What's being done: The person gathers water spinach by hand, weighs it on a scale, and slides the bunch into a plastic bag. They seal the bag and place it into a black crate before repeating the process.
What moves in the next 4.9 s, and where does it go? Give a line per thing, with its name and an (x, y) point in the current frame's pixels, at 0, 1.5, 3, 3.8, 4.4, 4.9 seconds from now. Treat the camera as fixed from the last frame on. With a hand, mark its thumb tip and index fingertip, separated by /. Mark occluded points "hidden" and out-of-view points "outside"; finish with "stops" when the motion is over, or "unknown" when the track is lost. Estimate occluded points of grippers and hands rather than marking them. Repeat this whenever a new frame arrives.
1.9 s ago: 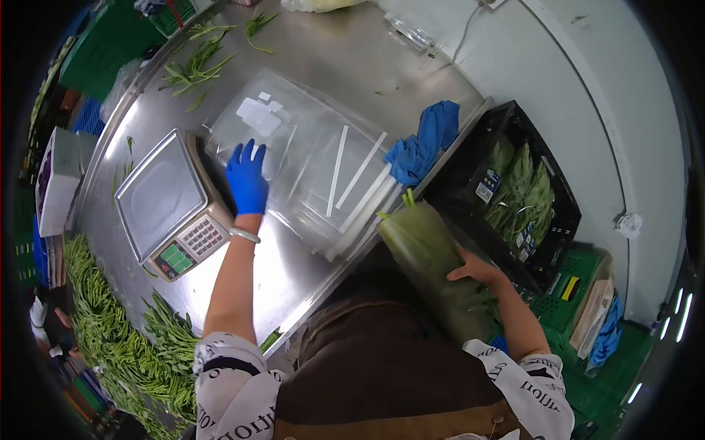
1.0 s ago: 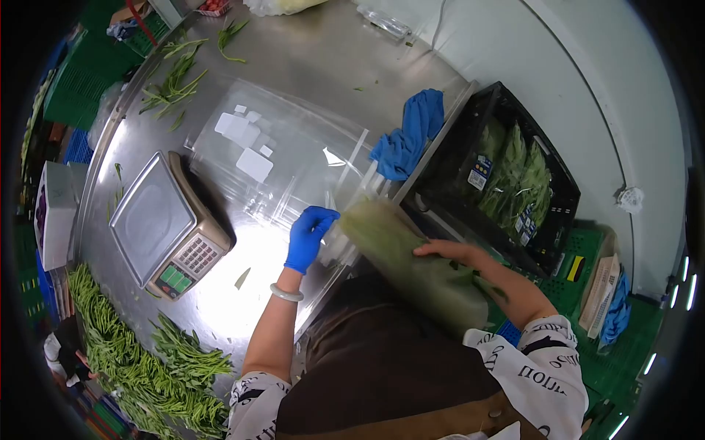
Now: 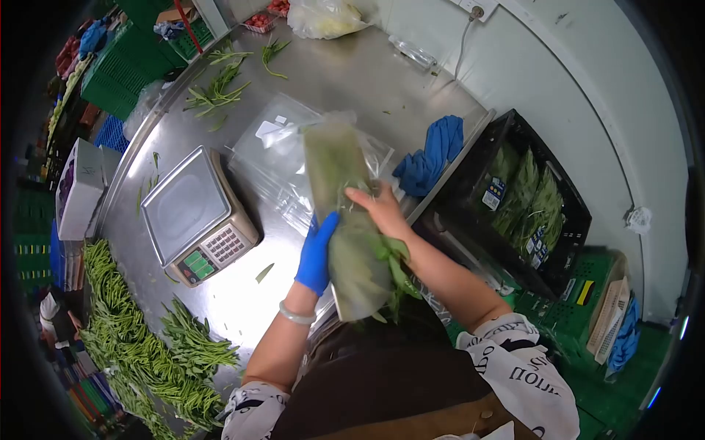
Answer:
bunch of water spinach: (358, 236) (277, 319) (274, 285) (336, 286) stops
clear plastic bag with blue label: (336, 176) (277, 329) (285, 307) (345, 292) (342, 292) (336, 291)
translucent tan plastic sheet: (347, 220) (333, 273) (266, 125) stops
left hand: (327, 218)/(338, 211) (211, 362)/(237, 356) (232, 378)/(249, 361) (351, 358)/(355, 352) (336, 360)/(326, 350) (324, 346)/(332, 345)
right hand: (352, 197)/(357, 192) (323, 313)/(344, 318) (332, 325)/(329, 317) (366, 364)/(364, 362) (443, 311)/(434, 306) (389, 293)/(395, 298)

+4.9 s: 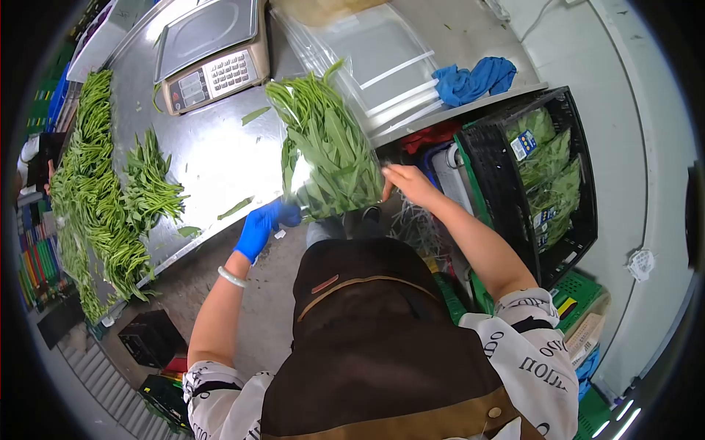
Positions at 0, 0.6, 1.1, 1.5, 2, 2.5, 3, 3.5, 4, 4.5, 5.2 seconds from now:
bunch of water spinach: (325, 148) (317, 142) (323, 94) (392, 75) (542, 132) (590, 233) (572, 233) (578, 232) hidden hidden hidden
clear plastic bag with blue label: (325, 152) (317, 146) (322, 93) (393, 74) (543, 132) (587, 234) (572, 233) (578, 232) hidden hidden hidden
bunch of water spinach: (151, 185) (151, 185) (151, 185) (151, 185) (151, 185) (151, 185) (151, 185) (151, 185) (151, 185) (151, 185) (124, 197)
left hand: (282, 208)/(292, 215) (282, 186)/(296, 185) (271, 134)/(278, 105) (362, 100)/(363, 81) (514, 146)/(506, 117) (454, 142)/(456, 140) (436, 161)/(434, 160) (408, 178)/(406, 175) (327, 215)/(330, 209) (170, 236)/(172, 230) (126, 213)/(131, 206)
right hand: (384, 175)/(387, 187) (367, 185)/(353, 161) (403, 16)/(390, 15) (429, 146)/(441, 114) (524, 200)/(535, 170) (576, 259)/(577, 251) (554, 240)/(570, 246) (552, 191)/(569, 181) (524, 149)/(535, 140) (246, 176)/(241, 167) (127, 211)/(129, 197)

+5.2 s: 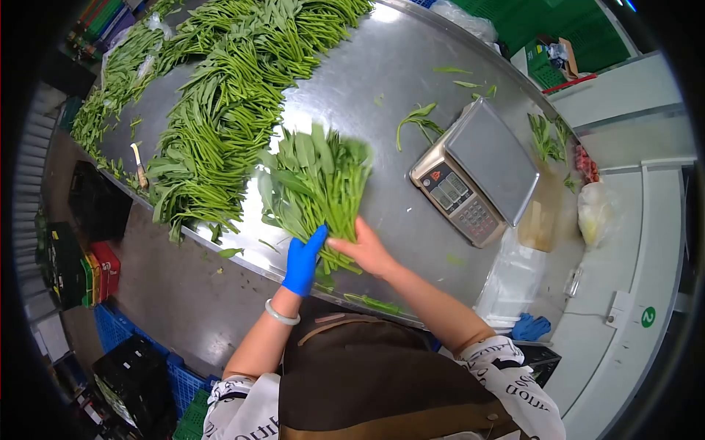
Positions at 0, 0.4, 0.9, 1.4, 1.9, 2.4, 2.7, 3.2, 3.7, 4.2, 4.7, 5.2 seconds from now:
bunch of water spinach: (317, 192) (336, 194) (337, 189) (310, 197) (337, 200) (349, 191) (452, 123) (505, 154) (496, 138) stops
handful of water spinach: hidden hidden hidden hidden hidden hidden hidden hidden (223, 115) (194, 126) (188, 110) (174, 146)
left hand: (321, 228)/(322, 217) (330, 232)/(339, 232) (344, 235)/(346, 227) (323, 230)/(335, 218) (348, 236)/(351, 237) (363, 239)/(365, 232) (385, 181)/(388, 169) (396, 135)/(401, 122) (299, 240)/(302, 235) (202, 161)/(182, 150) (188, 153)/(182, 140) (197, 135)/(204, 127)
right hand: (332, 237)/(336, 213) (351, 233)/(349, 231) (358, 231)/(358, 231) (387, 208)/(385, 209) (342, 253)/(341, 246) (356, 249)/(350, 243) (452, 191)/(450, 179) (511, 190)/(516, 186) (336, 204)/(328, 190) (210, 151)/(219, 139) (212, 118)/(218, 114) (204, 159)/(208, 138)

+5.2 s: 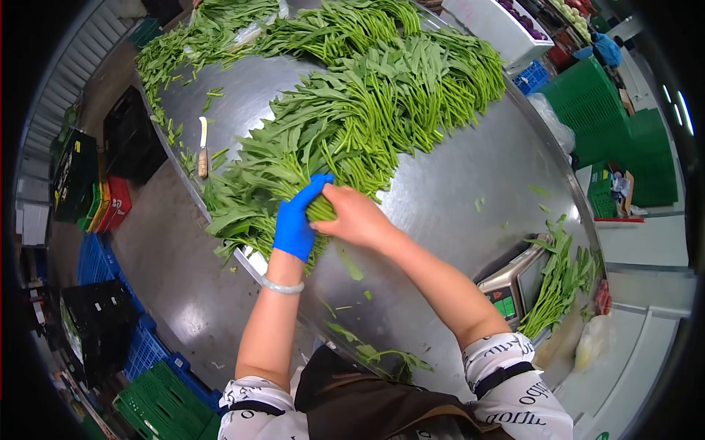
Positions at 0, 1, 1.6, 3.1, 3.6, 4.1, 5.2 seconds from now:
translucent tan plastic sheet: (560, 346) (560, 346) (560, 346) (560, 346) (560, 346) (560, 343) (522, 379)
handful of water spinach: (281, 181) (272, 163) (335, 168) (563, 275) hidden hidden hidden
handful of water spinach: hidden (378, 63) (449, 100) (566, 307) hidden hidden hidden
left hand: (315, 184)/(323, 175) (320, 176)/(307, 168) (395, 205)/(383, 182) (550, 309)/(549, 294) (472, 329)/(471, 325) (453, 340)/(448, 328) (430, 316)/(433, 294)
right hand: (316, 218)/(325, 191) (402, 78)/(412, 76) (468, 137)/(452, 130) (549, 317)/(556, 312) (521, 364)/(536, 359) (526, 357)/(531, 355) (554, 326)/(555, 327)

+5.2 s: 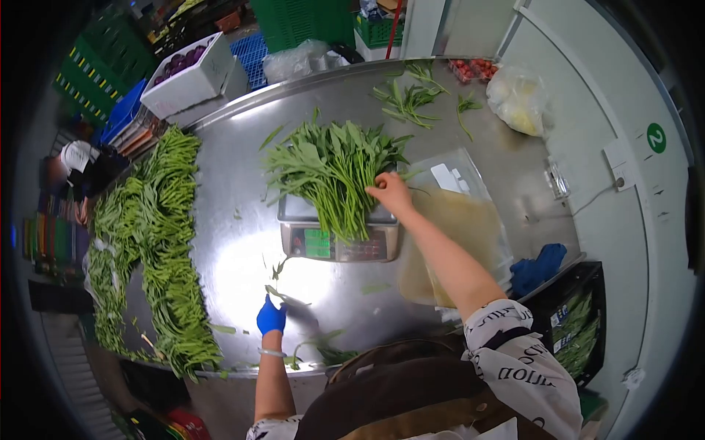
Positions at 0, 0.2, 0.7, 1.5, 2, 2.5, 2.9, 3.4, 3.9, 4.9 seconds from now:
small bunch of water spinach sprigs: (380, 159) (381, 159) (432, 112) (239, 274) (266, 271) (293, 271) (254, 277) (263, 281) stops
left hand: (284, 305)/(268, 293) (315, 260)/(310, 243) (364, 203)/(367, 188) (253, 290)/(261, 285) (265, 287)/(276, 272) (281, 293)/(294, 289) (252, 293)/(261, 289) (286, 293)/(285, 295) (282, 195)/(275, 184) (295, 186)/(294, 178)
right hand: (370, 188)/(380, 183) (369, 182)/(373, 182) (426, 143)/(419, 138) (349, 287)/(347, 276) (309, 283)/(307, 273) (302, 283)/(310, 277) (311, 187)/(312, 180) (334, 212)/(338, 198) (327, 193)/(324, 186) (302, 167)/(301, 161)

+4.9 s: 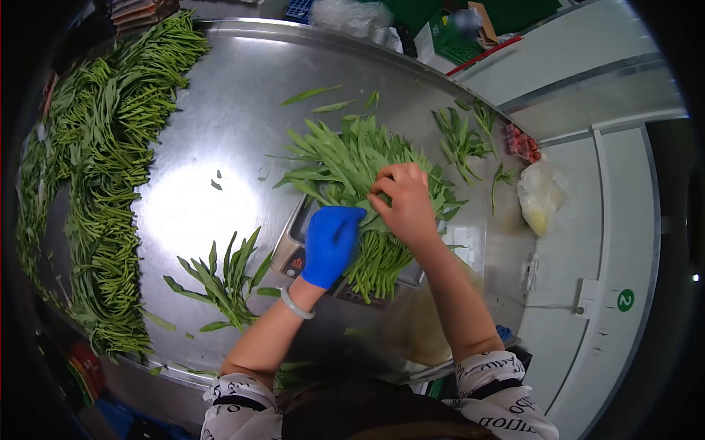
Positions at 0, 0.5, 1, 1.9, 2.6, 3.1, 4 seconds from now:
translucent tan plastic sheet: (430, 313) (430, 313) (430, 313) (430, 313) (430, 313) (430, 313) (439, 343)
bunch of water spinach: (367, 198) (367, 198) (367, 198) (367, 198) (378, 199) (477, 283) (445, 307)
left hand: (354, 220)/(358, 208) (363, 191)/(363, 188) (358, 195)/(359, 189) (342, 62)/(327, 27) (375, 209)/(352, 197) (468, 319)/(461, 303) (411, 318)/(410, 315)
right hand: (375, 198)/(380, 192) (381, 195)/(388, 188) (375, 202)/(379, 196) (394, 199)/(402, 174) (410, 229)/(410, 216) (468, 333)/(479, 320) (466, 342)/(468, 337)

